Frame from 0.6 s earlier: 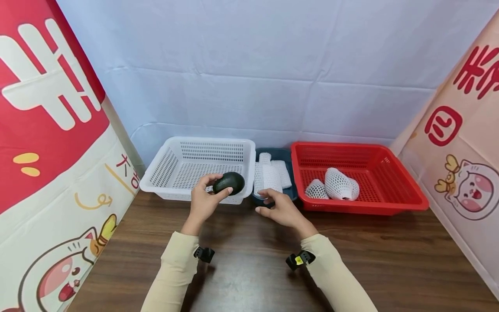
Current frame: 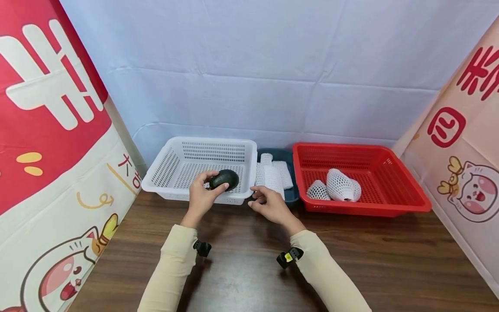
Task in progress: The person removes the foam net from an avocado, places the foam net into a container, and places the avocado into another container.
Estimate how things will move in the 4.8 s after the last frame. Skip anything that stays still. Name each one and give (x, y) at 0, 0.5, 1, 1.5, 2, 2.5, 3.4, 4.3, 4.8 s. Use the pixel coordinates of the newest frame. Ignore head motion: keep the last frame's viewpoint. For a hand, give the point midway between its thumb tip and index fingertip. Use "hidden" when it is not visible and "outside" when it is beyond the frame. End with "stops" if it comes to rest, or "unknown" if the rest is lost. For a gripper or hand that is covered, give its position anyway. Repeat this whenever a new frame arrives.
dark green avocado: (224, 180) (222, 179) (237, 167) stops
left hand: (229, 179) (230, 177) (229, 178) (229, 180) (231, 181) (236, 190) (235, 194) (250, 198) (256, 198)
right hand: (256, 196) (254, 195) (254, 195) (253, 194) (251, 199) (254, 207) (263, 209) (284, 195) (300, 190)

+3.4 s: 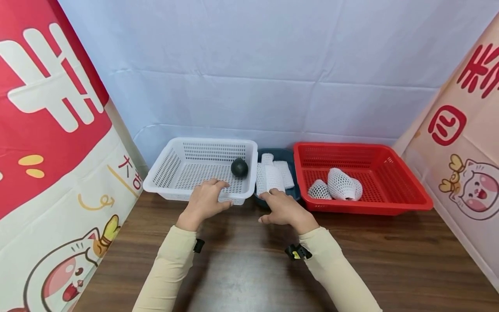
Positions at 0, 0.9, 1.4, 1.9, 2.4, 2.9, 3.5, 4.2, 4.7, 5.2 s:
white foam net sleeve: (341, 185) (341, 185) (341, 185) (341, 185) (341, 185) (336, 179) (336, 180) (335, 180) (333, 177) (332, 174)
left hand: (236, 194) (252, 198) (257, 198) (267, 199) (277, 201) (287, 203) (295, 211) (298, 215) (295, 211) (290, 200)
right hand: (265, 208) (286, 194) (301, 189) (315, 187) (328, 184) (337, 182) (338, 181) (338, 182) (337, 179) (336, 175)

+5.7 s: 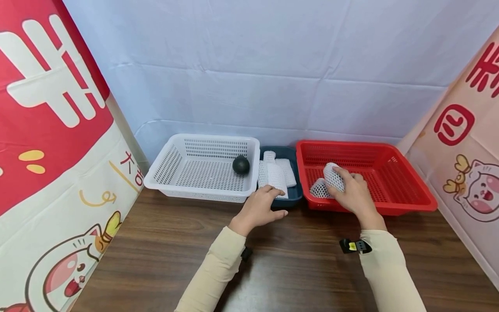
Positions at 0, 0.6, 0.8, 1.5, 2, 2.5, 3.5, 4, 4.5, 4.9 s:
white foam net sleeve: (334, 178) (335, 180) (333, 182) (324, 190) (315, 197) (309, 204) (289, 220) (286, 221) (283, 226) (280, 229)
left hand: (291, 203) (288, 206) (286, 206) (280, 204) (276, 203) (277, 205) (281, 208) (282, 215) (278, 222) (275, 226)
right hand: (337, 177) (339, 180) (337, 181) (334, 191) (325, 197) (318, 205) (299, 218) (296, 219) (294, 224) (291, 228)

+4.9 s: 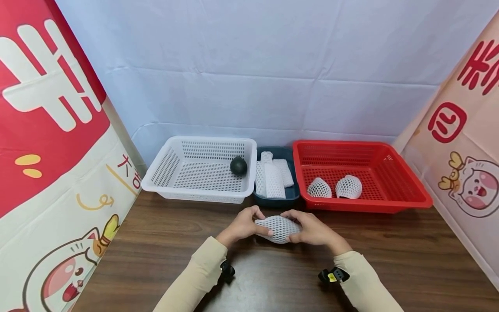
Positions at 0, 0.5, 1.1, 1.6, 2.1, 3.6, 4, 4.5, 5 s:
right hand: (289, 227) (288, 227) (309, 227) (306, 228) (301, 231) (299, 234) stops

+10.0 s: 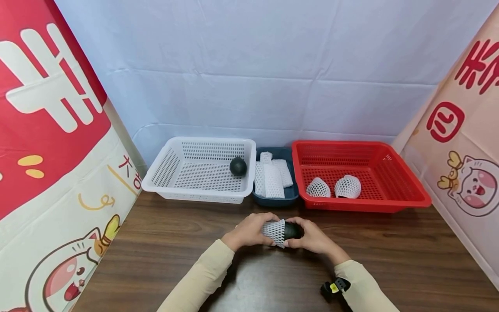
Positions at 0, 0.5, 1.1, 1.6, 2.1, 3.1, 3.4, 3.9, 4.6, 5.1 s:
dark green avocado: (286, 231) (287, 233) (292, 232) (293, 232) (300, 231) (315, 225) (319, 224) (328, 223) (340, 224) (345, 225)
white foam net sleeve: (274, 231) (269, 232) (255, 230) (255, 229) (258, 223) (268, 206) (271, 200) (277, 188) (284, 174) (283, 171)
left hand: (283, 232) (278, 231) (263, 227) (263, 225) (265, 213) (272, 201) (275, 195) (282, 190) (285, 179) (286, 174)

